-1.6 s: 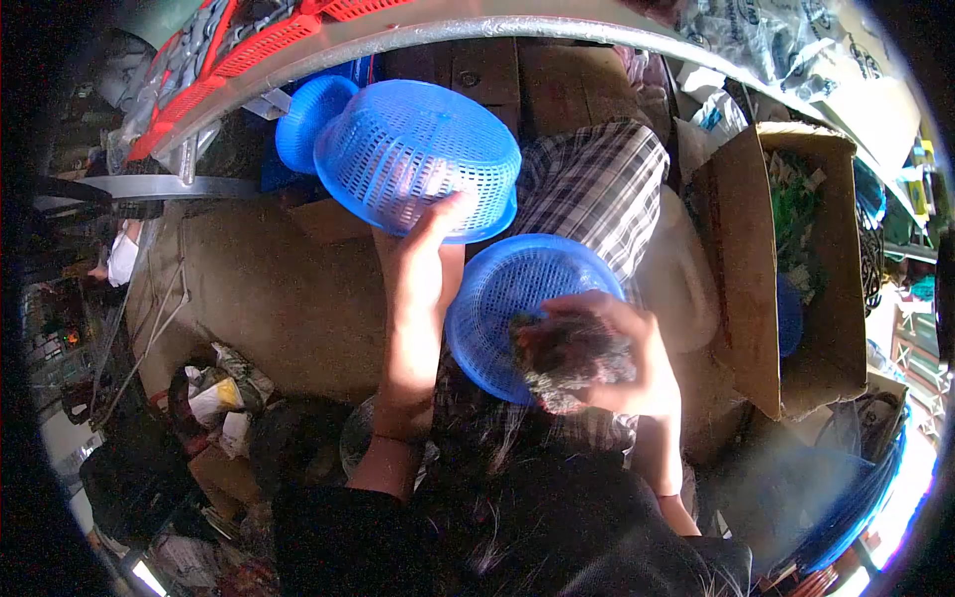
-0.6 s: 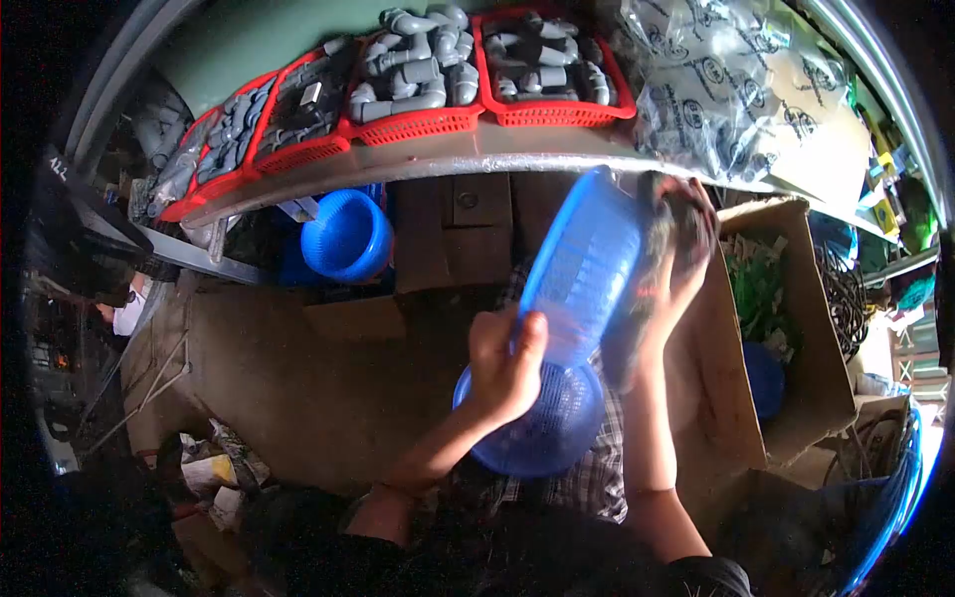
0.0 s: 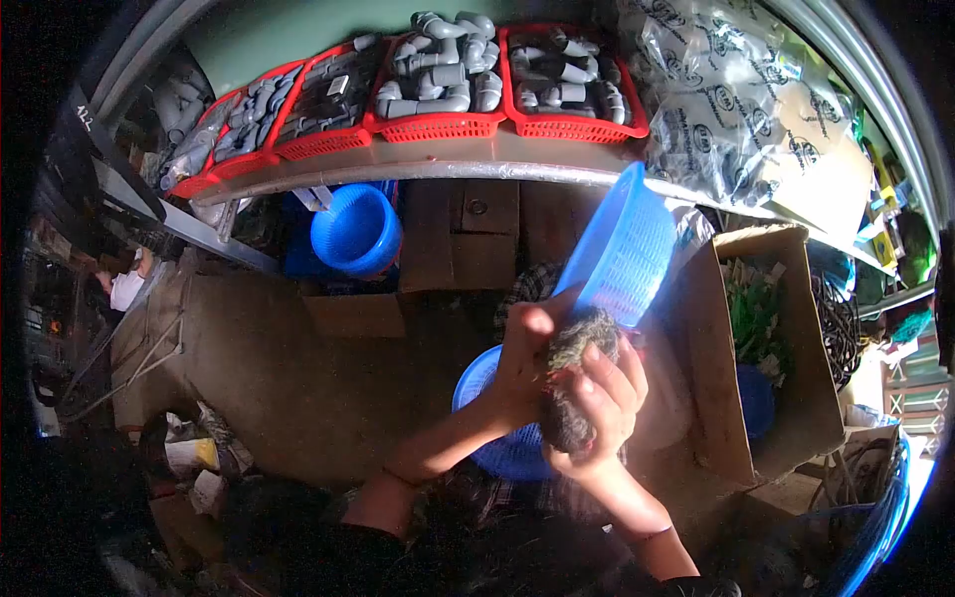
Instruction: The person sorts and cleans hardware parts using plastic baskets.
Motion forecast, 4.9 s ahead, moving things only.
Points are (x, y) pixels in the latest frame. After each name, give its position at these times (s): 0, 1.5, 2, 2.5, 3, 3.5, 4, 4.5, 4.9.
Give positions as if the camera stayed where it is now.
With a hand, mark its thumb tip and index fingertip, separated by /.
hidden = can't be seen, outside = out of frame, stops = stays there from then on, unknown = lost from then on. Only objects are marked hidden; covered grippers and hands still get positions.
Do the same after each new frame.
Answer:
dark patterned cleaning rag: (575, 376) (691, 416) (547, 346) (513, 346) (630, 413) (624, 410) (607, 367) (637, 331) (647, 377)
round blue plastic basket: (619, 254) (556, 341) (542, 294) (541, 277) (357, 227) stops
round blue plastic basket: (510, 413) (510, 413) (510, 413) (510, 413) (510, 413) (510, 413) (549, 346) (619, 340) (527, 267)
left hand: (556, 320)/(620, 309) (509, 276)/(523, 264) (512, 317)/(524, 262) (454, 272)/(465, 234) (315, 254)/(333, 247) (338, 245)/(325, 250) (514, 333)/(518, 305) (594, 335)/(586, 294) (465, 262)/(471, 253)
right hand: (548, 412)/(573, 378) (657, 424)/(692, 383) (550, 366)/(553, 329) (528, 367)/(524, 333) (650, 414)/(661, 378) (645, 412)/(653, 361) (625, 355)/(657, 322) (638, 318)/(657, 291) (652, 371)/(676, 342)

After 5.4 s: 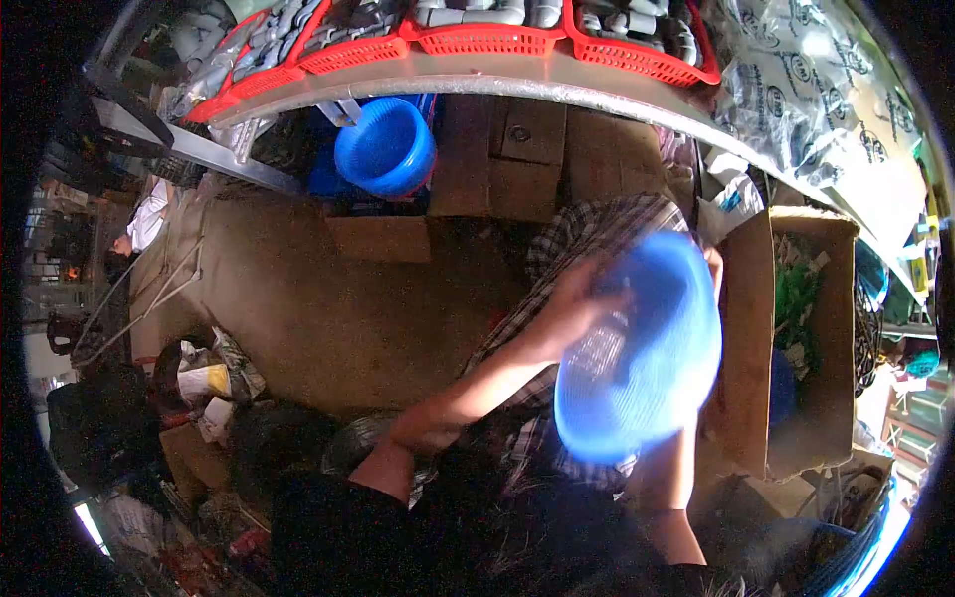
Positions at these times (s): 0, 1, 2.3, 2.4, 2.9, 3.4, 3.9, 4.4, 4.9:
dark patterned cleaning rag: (661, 349) (584, 348) (678, 390) (683, 384) (775, 449) (747, 447) (745, 444) (766, 464) (857, 429)
round blue plastic basket: (639, 349) (426, 160) (383, 144) stops
left hand: (630, 293)/(634, 269) (413, 207)/(405, 203) (427, 137)/(391, 134) (433, 146)/(393, 136) (426, 129)/(399, 121) (392, 145)/(385, 141) (391, 150)/(391, 142) (395, 152)/(384, 141) (646, 319)/(625, 233)
right hand: (682, 286)/(692, 260) (589, 349)/(608, 326) (715, 368)/(717, 346) (719, 360)/(718, 338) (821, 465)/(822, 445) (793, 428)/(790, 417) (793, 425)/(791, 417) (786, 413)/(788, 401) (871, 410)/(863, 392)

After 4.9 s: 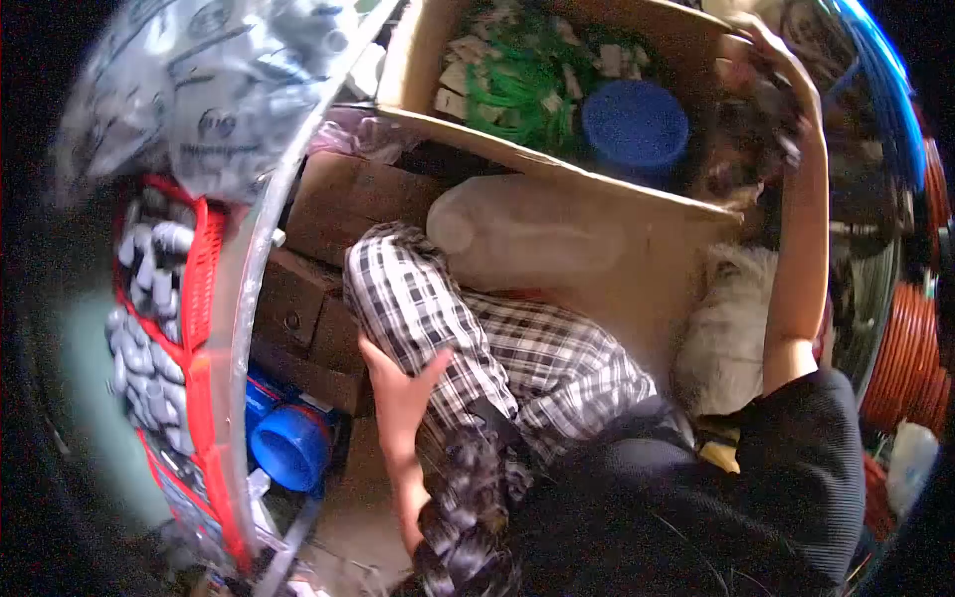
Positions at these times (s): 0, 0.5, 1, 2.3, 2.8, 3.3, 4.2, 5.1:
dark patterned cleaning rag: (754, 119) (689, 133) (700, 129) (321, 396) (359, 402) (467, 501) (427, 463) (564, 302)
round blue plastic basket: (634, 128) (634, 121) (630, 127) (396, 444) (398, 439) (450, 443) (425, 486) (295, 459)
left hand: (448, 359)/(364, 337) (428, 298)/(352, 293) (431, 303)/(361, 291) (449, 499)/(446, 459) (423, 480)/(444, 453) (362, 451)/(387, 402) (428, 511)/(388, 474) (316, 501)/(308, 491)
right hand: (740, 76)/(697, 62) (631, 163)/(630, 156) (643, 160)/(640, 152) (372, 444)/(350, 367) (371, 441)/(365, 370) (450, 506)/(442, 471) (422, 451)/(387, 455) (566, 269)/(631, 243)

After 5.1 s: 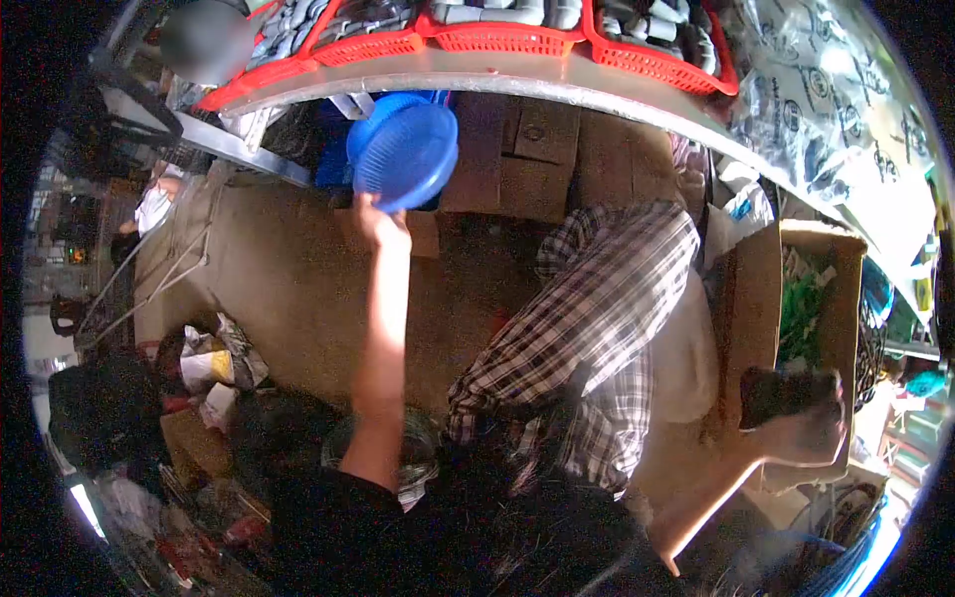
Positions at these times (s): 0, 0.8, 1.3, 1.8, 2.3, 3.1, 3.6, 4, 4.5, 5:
dark patterned cleaning rag: (788, 397) (776, 428) (772, 437) (783, 439) (797, 460) (740, 323) (722, 253) (658, 291) (674, 284) (703, 338)
round blue plastic basket: (406, 157) (394, 138) stops
round blue plastic basket: (781, 399) (781, 399) (781, 399) (802, 407) (861, 414) (651, 237) (627, 277) (645, 216) (630, 257) (596, 300)
left hand: (362, 188)/(365, 176) (416, 169)/(400, 147) (430, 153)/(403, 123) (452, 190)/(439, 155) (487, 200)/(476, 159) (592, 231)/(623, 213) (529, 249)/(579, 257) (581, 259)/(610, 257) (588, 300)/(593, 298) (559, 212)/(571, 230)
right hand: (821, 388)/(838, 409) (757, 392)/(763, 389) (772, 416)/(781, 411) (785, 422)/(801, 421) (827, 429)/(831, 435) (737, 347)/(771, 289) (726, 238)/(722, 208) (624, 308)/(660, 286) (683, 308)/(716, 276) (683, 351)/(720, 300)

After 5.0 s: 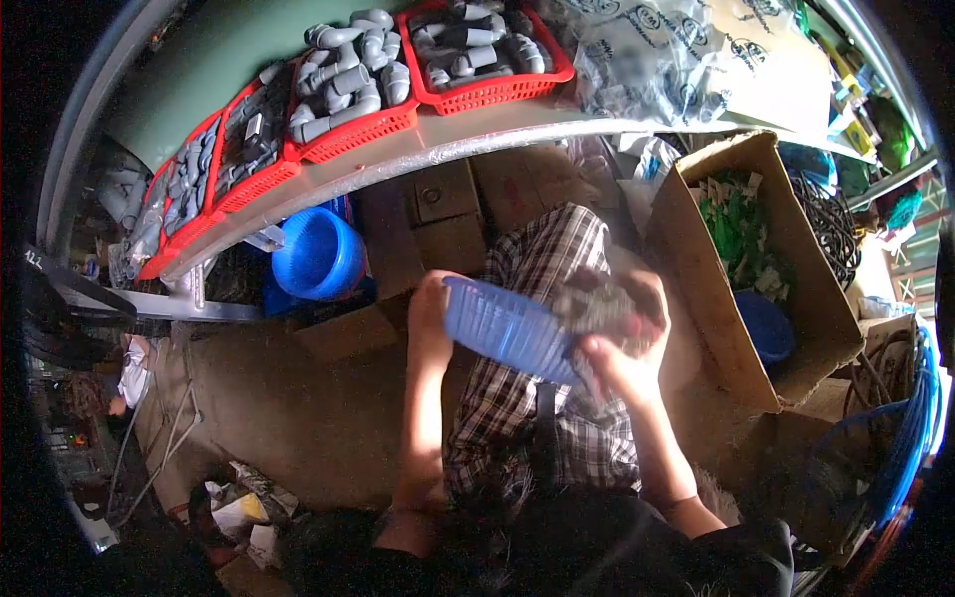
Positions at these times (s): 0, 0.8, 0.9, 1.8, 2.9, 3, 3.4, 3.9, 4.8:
dark patterned cleaning rag: (604, 321) (498, 320) (515, 305) (736, 289) hidden hidden (774, 359) (786, 361) (748, 343)
round blue plastic basket: (510, 328) (536, 277) (567, 281) (367, 247) (314, 254) stops
round blue plastic basket: (762, 328) (762, 328) (762, 328) (762, 328) (762, 328) (762, 328) (767, 296) (759, 318) (689, 221)
left hand: (441, 272)/(469, 278) (459, 308)/(482, 285) (484, 312)/(501, 285) (342, 288)/(331, 272) (320, 261)/(311, 270) (329, 255)/(316, 264) (336, 250)/(315, 242) (425, 282)/(426, 260) (547, 230)/(583, 207)
right hand: (584, 342)/(611, 278) (506, 343)/(523, 305) (520, 314)/(534, 276) (758, 276)/(792, 263) (757, 334)/(761, 334) (757, 331)/(759, 335) (782, 317)/(787, 320) (758, 346)/(758, 348) (754, 289)/(737, 273)

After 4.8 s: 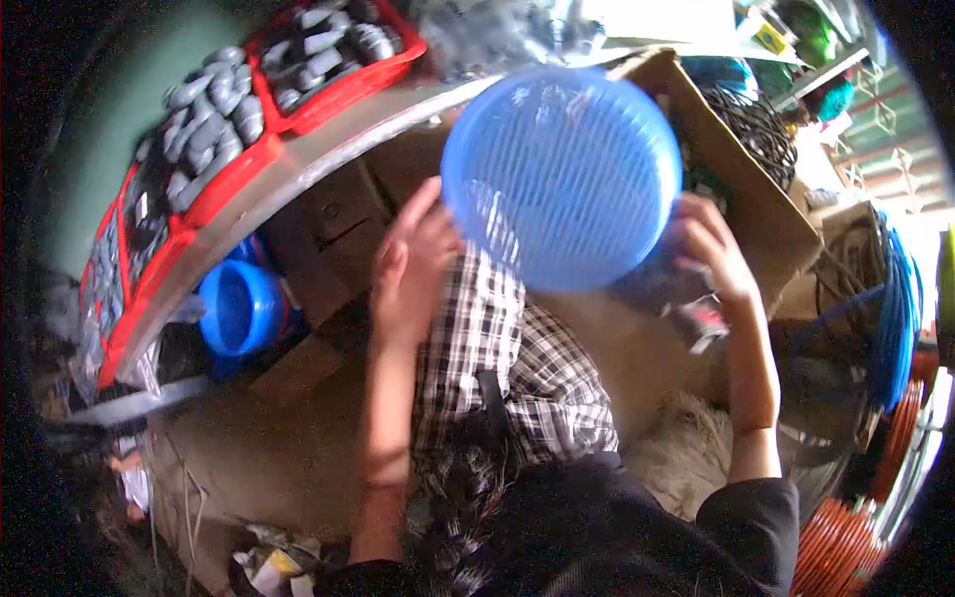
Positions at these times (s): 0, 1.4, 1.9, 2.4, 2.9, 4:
dark patterned cleaning rag: (679, 291) (345, 320) (375, 331) (456, 337) (427, 393) (665, 254)
round blue plastic basket: (561, 176) (359, 289) (364, 303) (418, 358) (449, 313) (246, 315)
left hand: (401, 237)/(443, 194) (328, 359)/(373, 301) (341, 379)/(382, 316) (339, 336)/(346, 338) (340, 366)/(363, 307) (232, 362)/(235, 353)
right hand: (672, 228)/(648, 214) (381, 345)/(355, 322) (402, 363)/(389, 341) (438, 344)/(440, 290) (410, 391)/(403, 365) (676, 241)/(690, 223)

